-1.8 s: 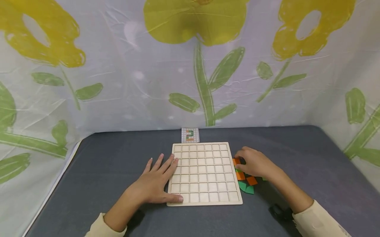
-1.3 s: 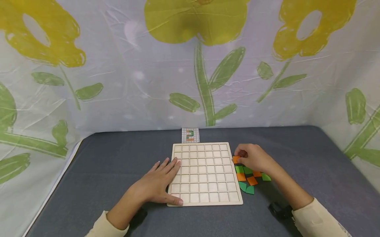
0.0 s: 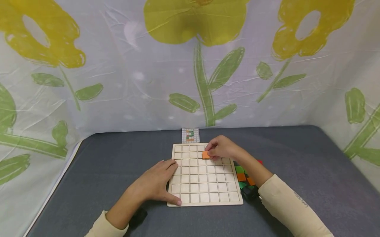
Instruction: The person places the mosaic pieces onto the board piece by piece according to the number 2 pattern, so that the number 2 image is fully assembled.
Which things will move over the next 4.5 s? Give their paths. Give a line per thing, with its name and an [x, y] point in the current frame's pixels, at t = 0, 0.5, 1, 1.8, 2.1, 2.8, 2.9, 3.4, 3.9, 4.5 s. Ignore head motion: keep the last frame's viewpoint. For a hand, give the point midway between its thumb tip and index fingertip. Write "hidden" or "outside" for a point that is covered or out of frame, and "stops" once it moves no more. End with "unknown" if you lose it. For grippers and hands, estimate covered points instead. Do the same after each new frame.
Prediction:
orange square tile: [205, 155] [197, 154] [192, 155] stops
light green square tile: hidden [253, 164] [253, 164] [253, 164] [253, 165] [247, 163] [247, 161] [240, 154] [230, 152] [214, 155]
right hand: [203, 153] [194, 152] [191, 153] unknown

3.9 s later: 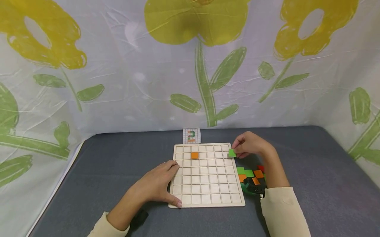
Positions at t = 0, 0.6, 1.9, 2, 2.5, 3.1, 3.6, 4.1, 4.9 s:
light green square tile: [232, 153] [216, 155] [203, 155] stops
dark green quarter-circle tile: [253, 191] [253, 191] [253, 191] [253, 191] [253, 191] [252, 189] [252, 188] [255, 185] [249, 180]
right hand: [229, 151] [214, 153] [202, 152] [202, 151] [211, 155] [247, 191] [249, 188] [253, 187] [249, 179]

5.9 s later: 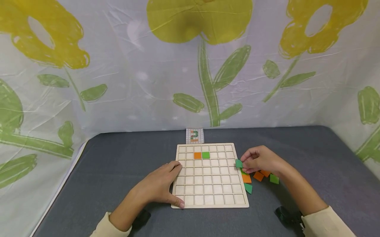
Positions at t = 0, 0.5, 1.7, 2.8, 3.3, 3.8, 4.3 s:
dark green quarter-circle tile: [239, 164] [227, 157] [214, 154] stops
right hand: [237, 164] [227, 157] [213, 154] [217, 157] [244, 163] [247, 167] [247, 163]

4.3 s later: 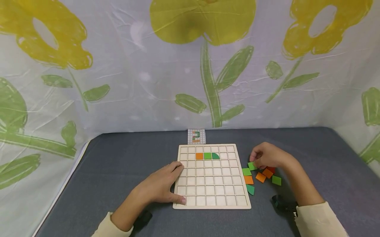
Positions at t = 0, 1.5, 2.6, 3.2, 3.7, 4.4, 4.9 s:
light green square tile: [252, 166] [229, 166] [217, 163] stops
right hand: [249, 165] [226, 163] [216, 160] [215, 161] [212, 167] [218, 177] [214, 176]

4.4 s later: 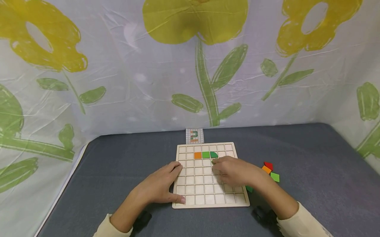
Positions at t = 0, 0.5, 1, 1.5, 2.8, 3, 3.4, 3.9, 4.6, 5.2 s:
dark green quarter-circle tile: [249, 189] [249, 189] [249, 189] [248, 170] [249, 164] [250, 164] [250, 165] [251, 167] [246, 167] [229, 168]
orange square tile: [247, 179] [247, 179] [247, 179] [243, 164] stops

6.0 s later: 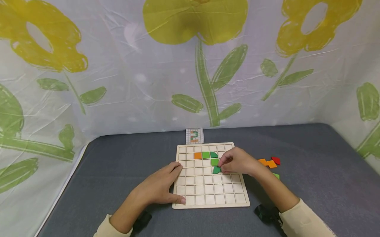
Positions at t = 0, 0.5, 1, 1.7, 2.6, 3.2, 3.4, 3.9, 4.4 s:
light green square tile: [241, 155] [241, 155] [241, 155] [242, 158] [238, 159] [224, 164] [221, 168] [214, 170] [210, 171]
right hand: [217, 168] [215, 167] [236, 148] [237, 158] [235, 156] [221, 162] [218, 164] [212, 168] [208, 168]

